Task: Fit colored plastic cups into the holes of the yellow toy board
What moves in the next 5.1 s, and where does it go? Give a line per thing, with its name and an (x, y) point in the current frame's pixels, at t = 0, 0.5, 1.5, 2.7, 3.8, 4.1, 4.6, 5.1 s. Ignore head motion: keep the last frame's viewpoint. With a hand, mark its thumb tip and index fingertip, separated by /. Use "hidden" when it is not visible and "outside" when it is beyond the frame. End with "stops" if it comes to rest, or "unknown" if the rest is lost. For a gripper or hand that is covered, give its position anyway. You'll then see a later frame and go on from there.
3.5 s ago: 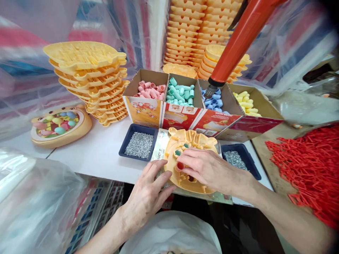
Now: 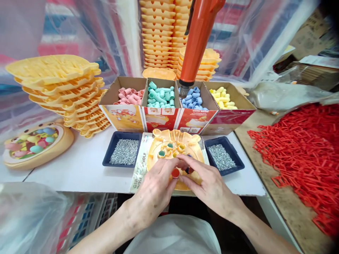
left hand: (174, 177)/(186, 163) (147, 184)/(150, 173) (161, 188)/(168, 179) stops
right hand: (182, 175)/(177, 156) (178, 180)/(172, 174) (176, 174)/(179, 174) (176, 176)/(174, 174) (177, 176)/(169, 168) (176, 177)/(171, 164) (177, 175)/(169, 163) (177, 176)/(174, 173)

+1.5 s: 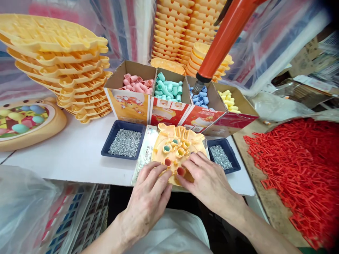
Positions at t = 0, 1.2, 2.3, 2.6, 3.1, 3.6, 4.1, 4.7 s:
right hand: (181, 171)/(184, 171) (182, 173)/(179, 170) (184, 173)/(176, 164) (181, 173)/(177, 160) (183, 172)/(176, 159) (183, 172)/(179, 169) (183, 171)/(180, 169) (203, 174)/(198, 169)

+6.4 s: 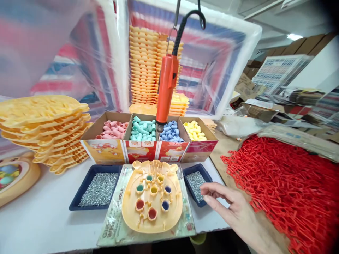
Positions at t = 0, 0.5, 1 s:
right hand: (205, 197)/(200, 192) (180, 171)/(177, 168) unknown

